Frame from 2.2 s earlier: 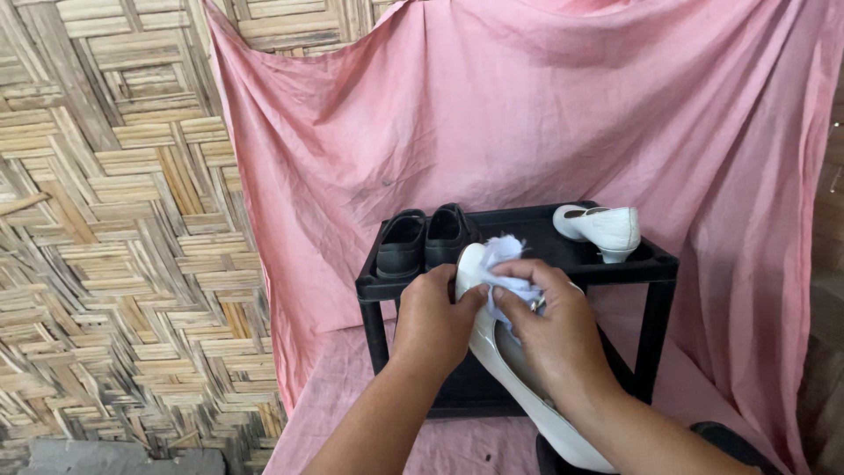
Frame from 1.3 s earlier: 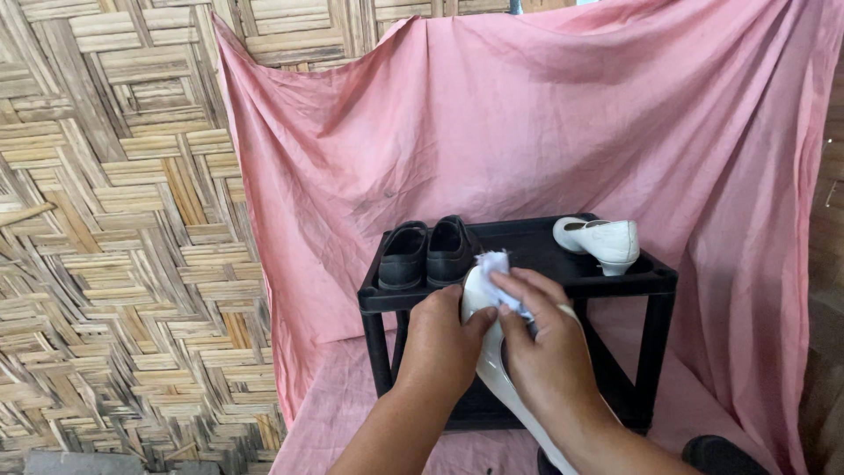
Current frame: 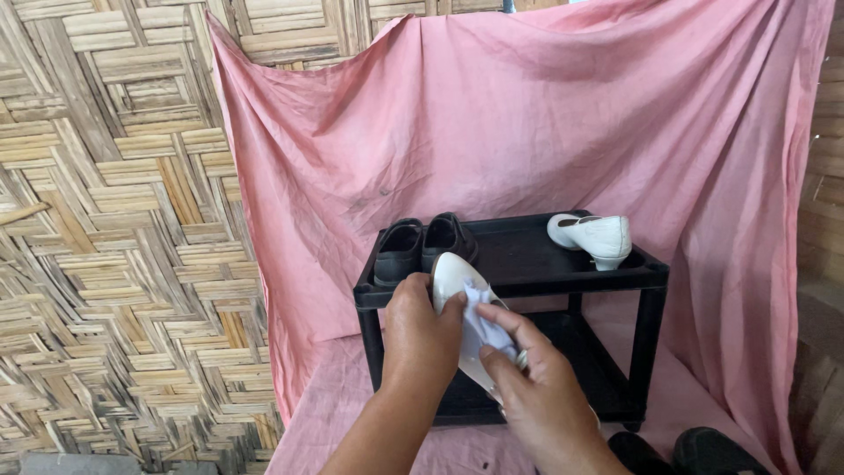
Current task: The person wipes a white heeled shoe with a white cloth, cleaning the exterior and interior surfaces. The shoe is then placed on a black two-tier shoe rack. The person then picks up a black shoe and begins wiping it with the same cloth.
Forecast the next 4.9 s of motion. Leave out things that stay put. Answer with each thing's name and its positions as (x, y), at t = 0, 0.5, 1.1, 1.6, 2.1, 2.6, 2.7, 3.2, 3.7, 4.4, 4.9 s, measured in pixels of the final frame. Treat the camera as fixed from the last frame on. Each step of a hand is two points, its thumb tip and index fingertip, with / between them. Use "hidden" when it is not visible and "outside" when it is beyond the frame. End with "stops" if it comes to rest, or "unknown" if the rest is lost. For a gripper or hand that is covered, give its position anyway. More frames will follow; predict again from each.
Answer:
white heeled shoe with strap: (472, 346) (474, 335) (449, 362) (495, 385) (504, 372) (505, 373) (494, 371) (486, 359) (491, 361) (479, 361) (500, 394)
white cloth: (485, 327) (497, 392) (530, 370) (499, 332) (514, 359) (511, 339) (500, 336) (494, 332) (500, 331) (482, 376) (483, 311)
left hand: (461, 294)/(439, 290) (440, 289)/(418, 276) (414, 297)/(400, 275) (458, 292)/(436, 272) (468, 290)/(450, 278) (478, 295)/(455, 281) (470, 290)/(449, 286) (467, 282)/(446, 264) (473, 287)/(455, 274) (449, 285)/(429, 268) (462, 307)/(457, 299)
right hand: (476, 352)/(475, 315) (494, 370)/(511, 341) (549, 341)/(556, 329) (495, 328)/(501, 286) (518, 361)/(527, 342) (497, 327)/(508, 303) (503, 347)/(506, 327) (510, 375)/(494, 334) (488, 359)/(485, 346) (477, 377)/(478, 368) (479, 303)/(482, 272)

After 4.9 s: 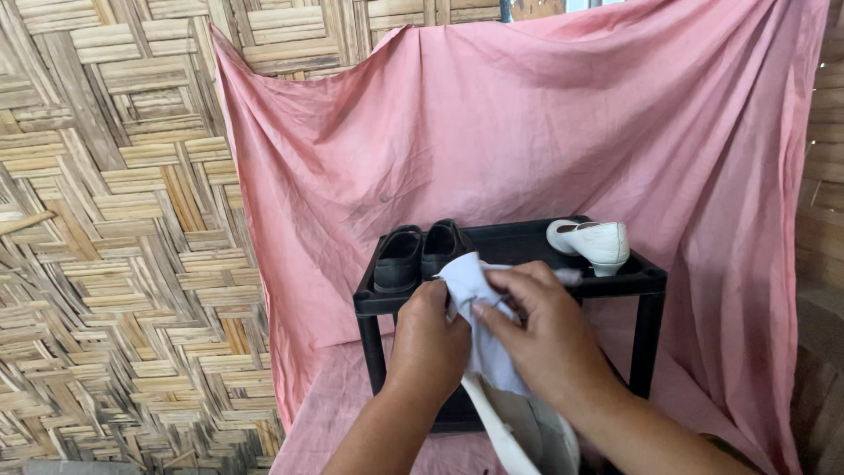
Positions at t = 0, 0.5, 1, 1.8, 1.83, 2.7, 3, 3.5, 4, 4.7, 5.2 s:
white heeled shoe with strap: (498, 396) (509, 394) (510, 392) (483, 377) (483, 376) (492, 398) (494, 404) (481, 419) (463, 466) outside outside
white cloth: (480, 314) (508, 317) (499, 316) (502, 357) (501, 359) (510, 355) (505, 359) (513, 373) (527, 474) outside outside
left hand: (460, 311)/(455, 302) (481, 310)/(461, 284) (479, 314)/(462, 293) (459, 294)/(440, 273) (459, 294)/(439, 273) (483, 338)/(461, 344) (471, 381)/(446, 379) (443, 399)/(443, 407) (416, 449)/(420, 448) outside outside
right hand: (476, 306)/(479, 275) (524, 307)/(531, 319) (501, 312)/(515, 321) (501, 349)/(498, 337) (500, 350)/(499, 341) (517, 358)/(527, 364) (517, 357)/(535, 369) (527, 360)/(527, 373) (534, 457)/(524, 449) outside outside

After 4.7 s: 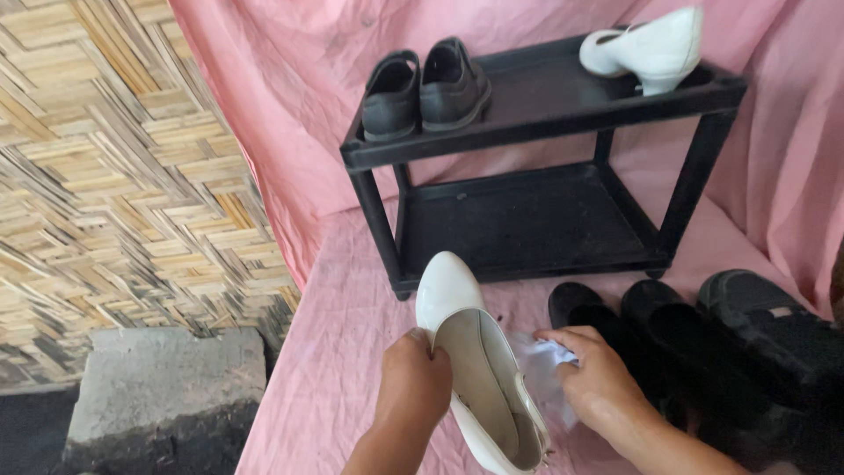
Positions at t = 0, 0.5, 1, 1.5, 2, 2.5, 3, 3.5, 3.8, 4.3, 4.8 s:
white heeled shoe with strap: (477, 367) (474, 391) (480, 389) (488, 385) (500, 375) (523, 366) (540, 321) (585, 215) (606, 134) (594, 44) outside
white cloth: (547, 363) (523, 381) (524, 374) (526, 369) (526, 369) (526, 369) (526, 369) (526, 369) hidden hidden hidden
left hand: (436, 347)/(436, 354) (434, 376)/(437, 380) (441, 372)/(443, 376) (453, 372)/(459, 383) (470, 363)/(466, 381) (518, 374)/(508, 404) (544, 357)/(528, 367) (594, 253)/(563, 273) (623, 172)/(583, 196) (602, 85)/(571, 101) outside/(569, 50)
right hand: (566, 367)/(541, 339) (529, 378)/(522, 361) (534, 370)/(520, 356) (541, 379)/(536, 369) (532, 393)/(540, 368) (564, 366)/(564, 350) (585, 323)/(590, 313) (648, 224)/(658, 215) (666, 131)/(674, 129) (637, 41)/(665, 30) outside

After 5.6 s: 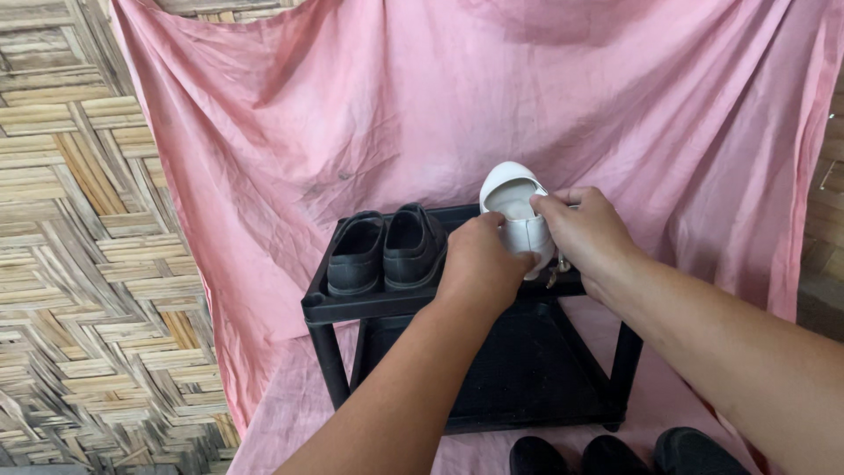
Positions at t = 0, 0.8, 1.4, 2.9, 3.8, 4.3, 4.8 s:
white heeled shoe with strap: (517, 218) (513, 216) (508, 238) (513, 255) (501, 255) (508, 246) (514, 245)
left hand: (535, 260)/(502, 220) (510, 254)/(494, 210) (511, 271)/(490, 231) (489, 230)/(476, 212) (475, 281)/(472, 234) (479, 276)/(475, 236) (504, 254)/(485, 234)
right hand: (536, 197)/(533, 208) (530, 192)/(529, 202) (519, 213)/(514, 228) (504, 220)/(487, 189) (502, 238)/(480, 221) (539, 252)/(528, 218) (536, 260)/(531, 234)

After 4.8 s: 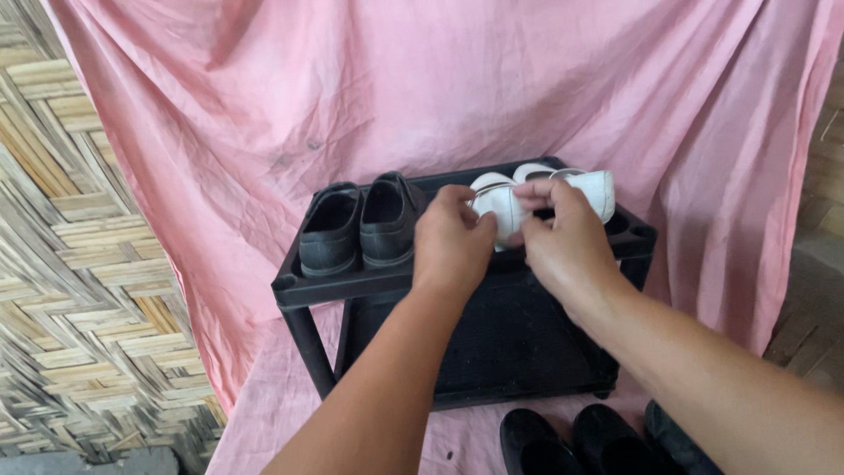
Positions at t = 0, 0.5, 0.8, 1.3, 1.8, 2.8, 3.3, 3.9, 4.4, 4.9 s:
left hand: (491, 217)/(470, 196) (494, 286)/(480, 296) (502, 385)/(481, 364) (469, 455)/(453, 424) outside outside outside outside outside outside
right hand: (526, 222)/(520, 194) (559, 291)/(546, 266) (552, 331)/(544, 313) (547, 397)/(537, 385) outside/(490, 469) outside outside outside outside outside

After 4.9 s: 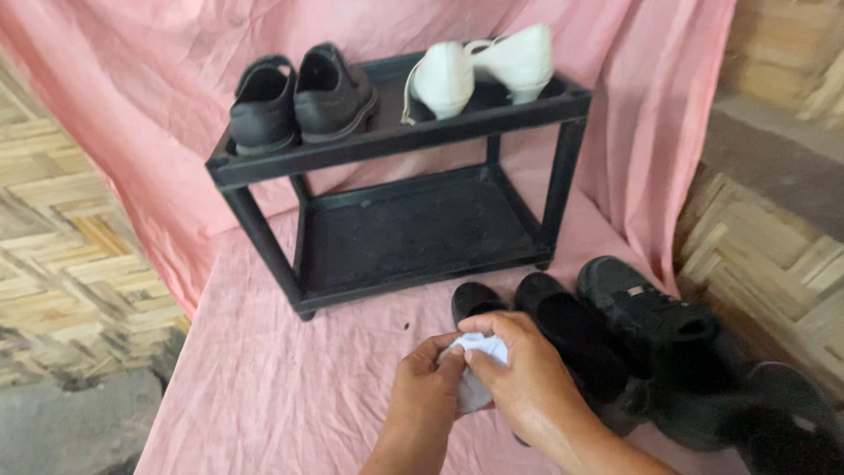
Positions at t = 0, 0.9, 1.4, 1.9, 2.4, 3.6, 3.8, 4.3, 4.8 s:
white cloth: (477, 363) (578, 341) (586, 349) (582, 350) (586, 337) (479, 194) (427, 180) (406, 169) (359, 163)
glossy black heeled shoe: (480, 309) (480, 309) (527, 350) (530, 349) (539, 357) (431, 269) (408, 257) (377, 253) (348, 256)
left hand: (459, 348)/(473, 342) (558, 369)/(548, 358) (568, 373)/(545, 351) (563, 375)/(544, 379) (531, 347)/(516, 359) (389, 206)/(407, 220) (358, 187)/(380, 195) (342, 155)/(358, 185) (301, 162)/(328, 174)
right hand: (473, 354)/(466, 322) (594, 330)/(585, 315) (598, 351)/(592, 321) (592, 345)/(589, 323) (603, 333)/(598, 311) (482, 199)/(486, 158) (450, 161)/(427, 122) (418, 175)/(385, 145) (360, 181)/(339, 153)

